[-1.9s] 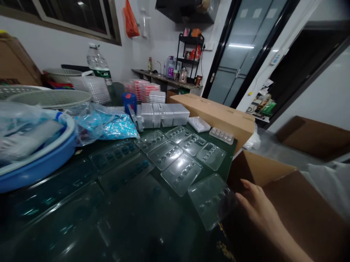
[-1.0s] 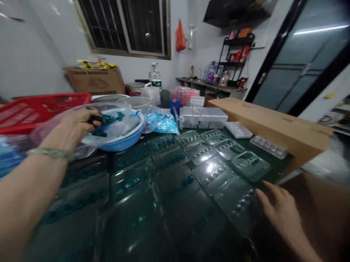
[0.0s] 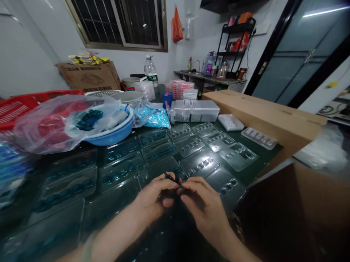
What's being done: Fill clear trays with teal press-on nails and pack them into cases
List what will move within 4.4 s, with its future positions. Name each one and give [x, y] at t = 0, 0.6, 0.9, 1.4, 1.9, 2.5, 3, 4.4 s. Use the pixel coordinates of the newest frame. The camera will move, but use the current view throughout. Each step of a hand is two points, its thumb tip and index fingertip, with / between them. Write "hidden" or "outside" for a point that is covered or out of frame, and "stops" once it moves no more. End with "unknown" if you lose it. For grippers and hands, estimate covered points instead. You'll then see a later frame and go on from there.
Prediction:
handful of teal press-on nails: [170, 186] [179, 172] [182, 171] [192, 169] [201, 163] [198, 165] [196, 174] [187, 182]
teal press-on nail: hidden [193, 176] [194, 174] [203, 168] [211, 163] [208, 161] [204, 165] [212, 192]
left hand: [178, 186]/[174, 178] [190, 172]/[189, 171] [192, 170]/[193, 170] [203, 168]/[202, 171] [209, 159]/[209, 160] [206, 157]/[206, 164] [201, 160]/[201, 169] [194, 170]/[197, 173]
right hand: [187, 197]/[182, 188] [196, 176]/[191, 171] [197, 176]/[195, 172] [206, 169]/[206, 171] [213, 165]/[215, 168] [211, 161]/[213, 166] [209, 163]/[209, 167] [221, 196]/[217, 201]

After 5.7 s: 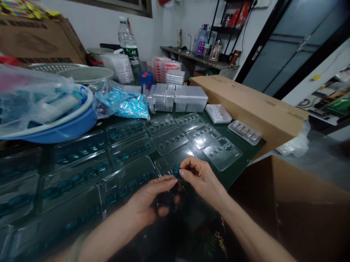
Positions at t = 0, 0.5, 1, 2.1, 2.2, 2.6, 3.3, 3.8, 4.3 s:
handful of teal press-on nails: [166, 198] [158, 191] [158, 190] [156, 187] [156, 188] [159, 190] [175, 193] [159, 189] [165, 191]
teal press-on nail: [177, 171] [169, 173] [170, 173] [171, 172] [171, 173] [176, 172] [196, 181] [197, 202] [194, 198]
left hand: [176, 180]/[179, 180] [167, 175]/[170, 167] [169, 173]/[168, 174] [168, 172]/[168, 172] [168, 174]/[168, 174] [173, 175]/[173, 178] [185, 175]/[188, 179] [169, 176]/[172, 175] [173, 178]/[180, 176]
right hand: [182, 172]/[182, 173] [173, 171]/[172, 172] [176, 169]/[174, 172] [178, 169]/[180, 160] [179, 172]/[180, 161] [184, 176]/[180, 167] [202, 187]/[199, 185] [206, 207]/[197, 202] [197, 200]/[194, 199]

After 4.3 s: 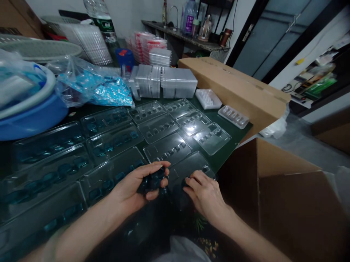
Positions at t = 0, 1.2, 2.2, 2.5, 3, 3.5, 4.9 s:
handful of teal press-on nails: [153, 180] [158, 189] [158, 186] [158, 185] [161, 183] [160, 179] [168, 203]
teal press-on nail: hidden [168, 173] [167, 171] [168, 172] [174, 165] [198, 178] hidden
left hand: [161, 167]/[169, 164] [167, 166]/[167, 170] [167, 163]/[168, 169] [166, 162]/[168, 168] [170, 163]/[168, 164] [167, 161]/[170, 165] [184, 179]/[184, 179]
right hand: [187, 186]/[185, 184] [170, 178]/[169, 174] [169, 174]/[170, 174] [174, 170]/[177, 175] [178, 170]/[177, 162] [206, 176]/[202, 174] [202, 172]/[199, 172]

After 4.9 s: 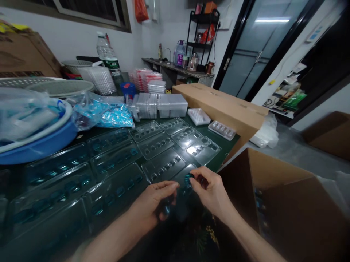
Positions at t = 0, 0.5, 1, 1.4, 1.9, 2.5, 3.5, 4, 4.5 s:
handful of teal press-on nails: [165, 208] [158, 212] [156, 215] [151, 215] [148, 220] hidden [148, 208] hidden hidden
teal press-on nail: [188, 179] [174, 184] [177, 179] [179, 178] [176, 179] [187, 160] hidden hidden hidden
left hand: [178, 185]/[179, 186] [173, 191]/[172, 195] [169, 196]/[169, 196] [164, 199]/[165, 207] [163, 203]/[161, 215] [144, 218]/[139, 239] [160, 183]/[162, 193] [161, 180]/[162, 189] [161, 180]/[161, 189]
right hand: [193, 179]/[190, 179] [180, 185]/[176, 181] [182, 181]/[178, 179] [183, 182]/[178, 179] [182, 180]/[177, 179] [187, 161]/[186, 161] [168, 185]/[166, 183] [170, 185]/[174, 190] [170, 183]/[176, 186]

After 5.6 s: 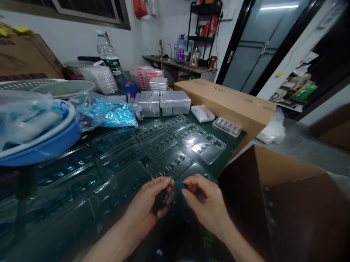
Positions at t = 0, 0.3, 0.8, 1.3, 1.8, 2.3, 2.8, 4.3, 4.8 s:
clear plastic nail tray: [192, 182] [192, 182] [192, 182] [192, 182] [192, 182] [188, 192] stops
handful of teal press-on nails: [161, 200] [141, 197] [138, 202] [133, 212] [121, 224] [127, 223] [140, 212] [134, 227] [139, 220]
teal press-on nail: [179, 187] [205, 186] [195, 188] hidden hidden hidden hidden hidden hidden
left hand: [170, 179]/[171, 186] [155, 179]/[156, 183] [151, 183]/[152, 188] [148, 194]/[151, 189] [132, 205]/[135, 207] [143, 198]/[146, 207] [146, 188]/[159, 192] [154, 219]/[154, 218] [155, 218]/[156, 215]
right hand: [188, 189]/[185, 185] [211, 186]/[206, 183] [200, 189]/[194, 187] [193, 217]/[186, 206] outside/[162, 260] [208, 181]/[207, 177] [204, 184]/[203, 182] [162, 221]/[157, 220] [166, 217]/[161, 219]

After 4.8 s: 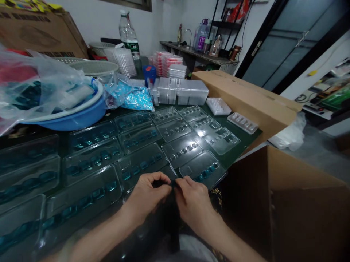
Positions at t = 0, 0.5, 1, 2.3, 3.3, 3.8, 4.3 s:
handful of teal press-on nails: [158, 186] [163, 185] hidden [168, 178] [164, 181] [154, 185] [157, 185]
teal press-on nail: [173, 184] [176, 184] [183, 183] [215, 162] hidden hidden hidden
left hand: [171, 187]/[172, 185] [173, 186]/[176, 188] [186, 181]/[187, 186] [179, 165]/[181, 169] [169, 160]/[173, 170] [165, 168]/[167, 168] [166, 167]/[169, 175]
right hand: [180, 188]/[175, 189] [182, 181]/[182, 188] [190, 190]/[187, 182] [222, 165]/[216, 165] [170, 188]/[165, 180] [169, 172]/[169, 172] [174, 177]/[170, 172]

